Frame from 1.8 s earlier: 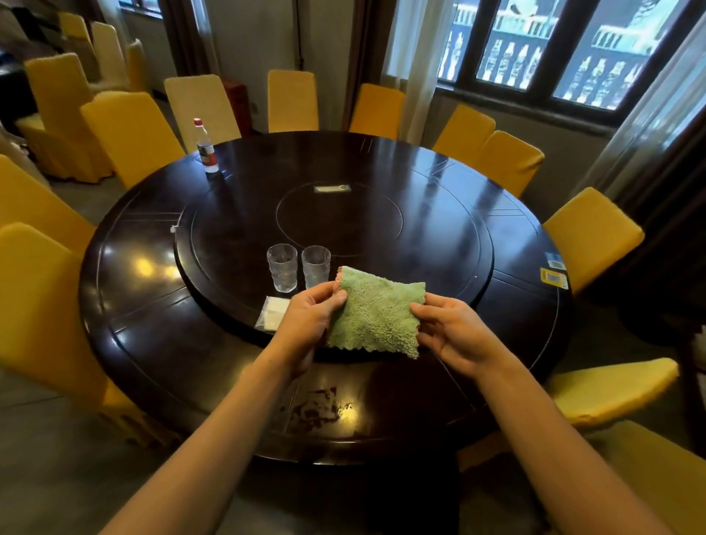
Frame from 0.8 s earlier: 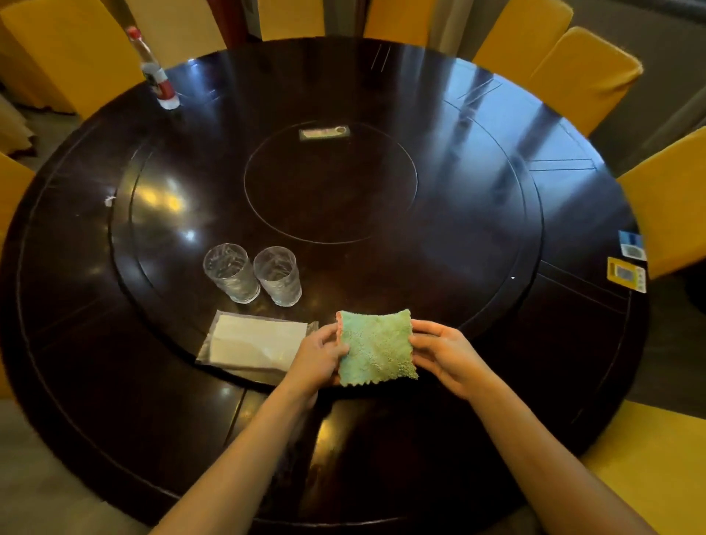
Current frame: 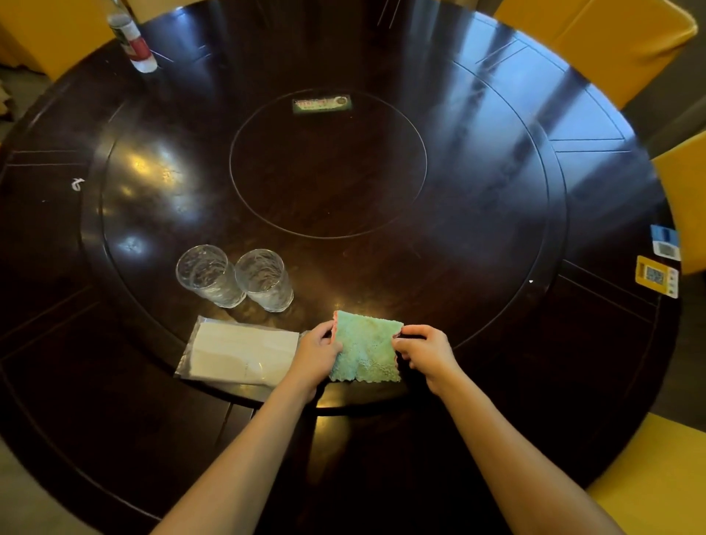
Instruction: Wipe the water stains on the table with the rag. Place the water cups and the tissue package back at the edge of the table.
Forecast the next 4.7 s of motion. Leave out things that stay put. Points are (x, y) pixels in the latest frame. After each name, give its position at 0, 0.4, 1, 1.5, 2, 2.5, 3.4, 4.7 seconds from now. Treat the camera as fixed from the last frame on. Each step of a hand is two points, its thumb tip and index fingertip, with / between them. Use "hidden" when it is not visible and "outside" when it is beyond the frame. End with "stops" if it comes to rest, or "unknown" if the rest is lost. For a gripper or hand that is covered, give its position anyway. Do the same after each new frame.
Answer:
clear drinking glass: (211, 277) (211, 277) (211, 277) (211, 277) (221, 267) (238, 266) (405, 403) (517, 403)
clear drinking glass: (265, 280) (265, 280) (265, 280) (265, 280) (271, 273) (303, 273) (520, 493) (589, 456)
left hand: (338, 349)/(350, 325) (339, 345)/(340, 328) (221, 336)/(214, 324) (218, 303)/(192, 258) (229, 281)/(217, 250) (242, 261)/(244, 246) (446, 463)/(425, 375) (544, 448)/(529, 383)
right hand: (394, 346)/(401, 334) (410, 339)/(411, 328) (334, 319)/(357, 284) (233, 306)/(297, 257) (235, 286)/(273, 263) (278, 264)/(307, 265) (496, 499)/(518, 439) (566, 441)/(597, 443)

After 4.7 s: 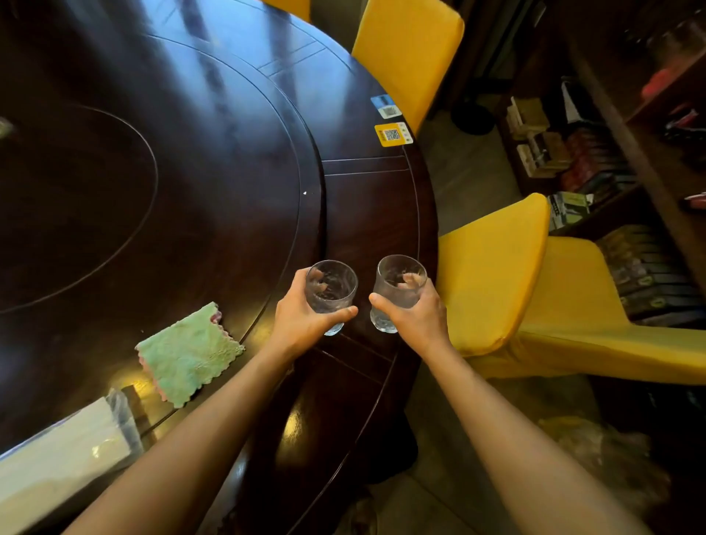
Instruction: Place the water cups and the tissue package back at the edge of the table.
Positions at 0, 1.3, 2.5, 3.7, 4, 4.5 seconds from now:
clear drinking glass: (397, 291) (384, 276) (379, 280) stops
left hand: (358, 311)/(326, 272) (351, 310)/(316, 271) (339, 368)/(273, 320) outside outside outside
right hand: (371, 294)/(401, 277) (353, 289)/(397, 266) (387, 334)/(457, 246) (80, 394)/(142, 305) (81, 398)/(137, 327) (102, 419)/(132, 405)

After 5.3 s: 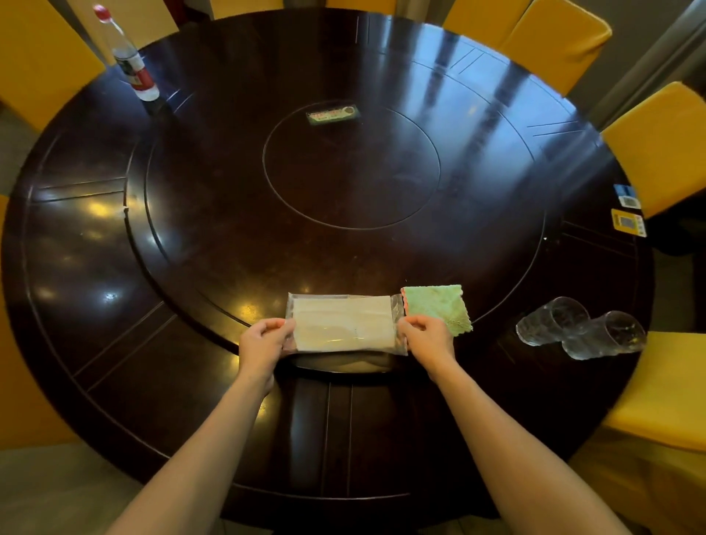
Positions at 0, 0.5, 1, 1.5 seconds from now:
plastic-wrapped white tissue package: (345, 324) (352, 336) (364, 396) (369, 439)
left hand: (292, 324)/(290, 324) (291, 338)/(290, 339) (295, 411)/(294, 409) (305, 474)/(306, 465)
right hand: (401, 326)/(395, 328) (412, 338)/(412, 337) (432, 388)/(436, 394) (438, 431)/(435, 428)

